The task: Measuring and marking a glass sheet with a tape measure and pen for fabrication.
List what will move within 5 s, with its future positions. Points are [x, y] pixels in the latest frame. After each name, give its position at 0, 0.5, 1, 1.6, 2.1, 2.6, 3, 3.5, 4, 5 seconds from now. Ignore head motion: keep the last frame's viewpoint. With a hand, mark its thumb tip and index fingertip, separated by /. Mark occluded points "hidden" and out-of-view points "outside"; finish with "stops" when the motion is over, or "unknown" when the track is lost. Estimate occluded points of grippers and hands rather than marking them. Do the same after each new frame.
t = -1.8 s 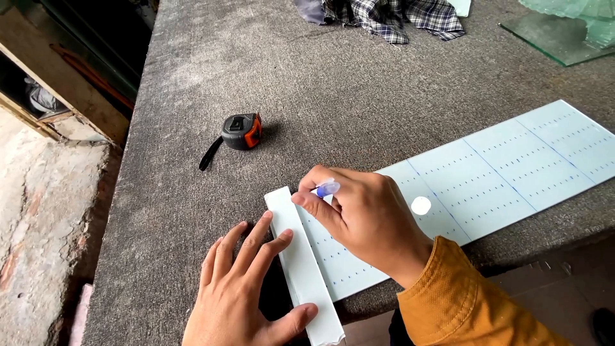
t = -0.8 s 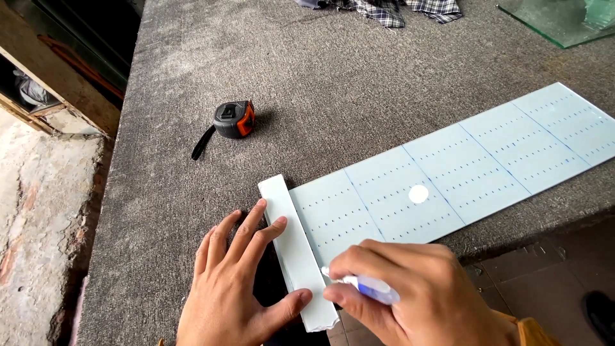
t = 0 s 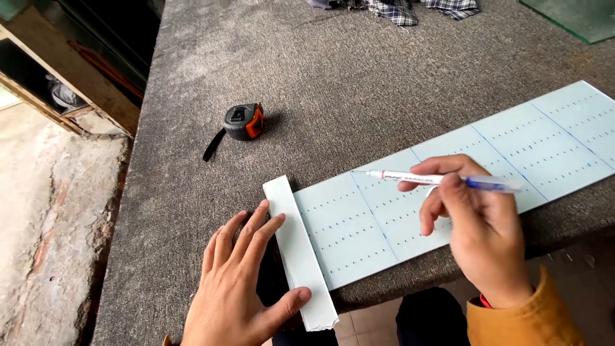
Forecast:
white marker pen with blue cap: [437, 180] [442, 189] [444, 189] [443, 192] [363, 180] [316, 179] [314, 181] [315, 187] [342, 238] [436, 181]
right hand: [448, 176]/[415, 176] [460, 180]/[423, 184] [459, 182]/[424, 184] [430, 191]/[420, 188] [338, 190]/[342, 190] [299, 187]/[305, 187] [296, 190]/[305, 189] [296, 196]/[305, 195] [322, 249]/[328, 242] [440, 174]/[419, 191]

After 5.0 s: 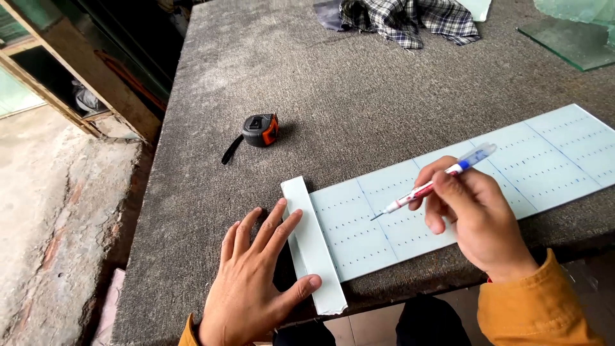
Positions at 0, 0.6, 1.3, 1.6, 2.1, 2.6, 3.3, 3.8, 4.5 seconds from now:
white marker pen with blue cap: [434, 183] [438, 188] [438, 188] [438, 188] [438, 187] [438, 188] [436, 188] [360, 149] [333, 154]
right hand: [438, 176]/[419, 191] [442, 179]/[420, 194] [440, 180]/[420, 196] [440, 179]/[420, 196] [440, 179]/[419, 196] [440, 179]/[419, 196] [436, 179]/[418, 197] [347, 156]/[343, 163] [320, 160]/[324, 164]

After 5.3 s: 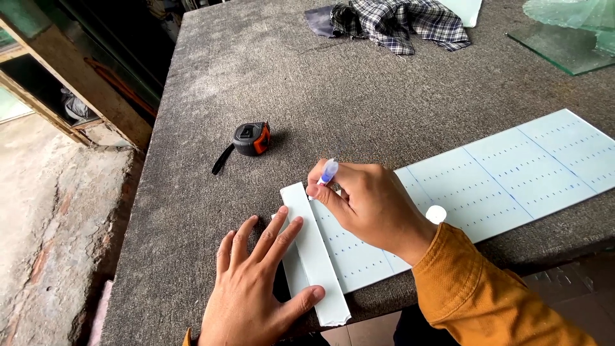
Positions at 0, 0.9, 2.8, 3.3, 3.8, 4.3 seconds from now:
white marker pen with blue cap: [324, 179] [362, 279] [427, 179] [450, 184] stops
left hand: [322, 291]/[299, 220] [322, 293]/[300, 222] [362, 242]/[358, 182] [316, 288]/[289, 218] [329, 285]/[306, 218] [329, 285]/[308, 217]
right hand: [310, 187]/[317, 190] [342, 287]/[348, 283] [424, 172]/[417, 193] [458, 169]/[438, 187] [461, 171]/[442, 189] [460, 174]/[440, 192]

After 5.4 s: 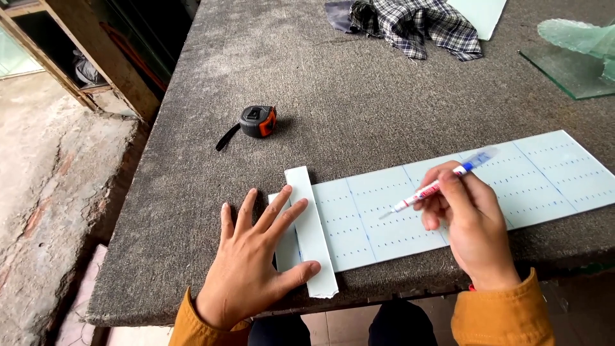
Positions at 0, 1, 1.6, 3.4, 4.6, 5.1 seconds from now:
white marker pen with blue cap: [438, 185] [333, 166] [348, 219] [464, 176] [456, 181] [455, 182]
right hand: [444, 173]/[425, 188] [320, 172]/[320, 175] [332, 230]/[335, 231] [451, 176]/[438, 187] [463, 166]/[438, 186] [462, 168]/[436, 189]

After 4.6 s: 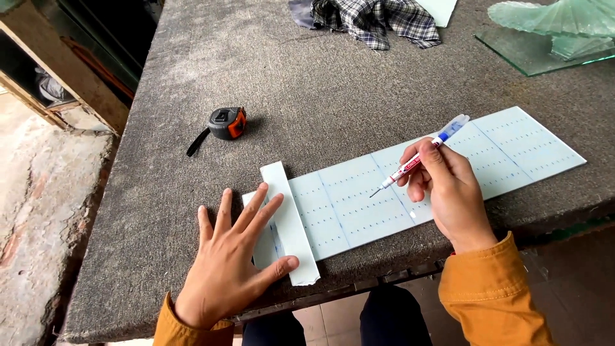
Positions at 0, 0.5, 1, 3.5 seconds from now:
white marker pen with blue cap: [421, 157] [420, 158] [419, 158] [398, 161]
narrow white straightedge strip: [289, 223] [291, 224] [290, 223] [295, 210]
right hand: [425, 142]/[405, 164] [424, 144]/[404, 167] [424, 144]/[403, 165] [398, 150]/[392, 157]

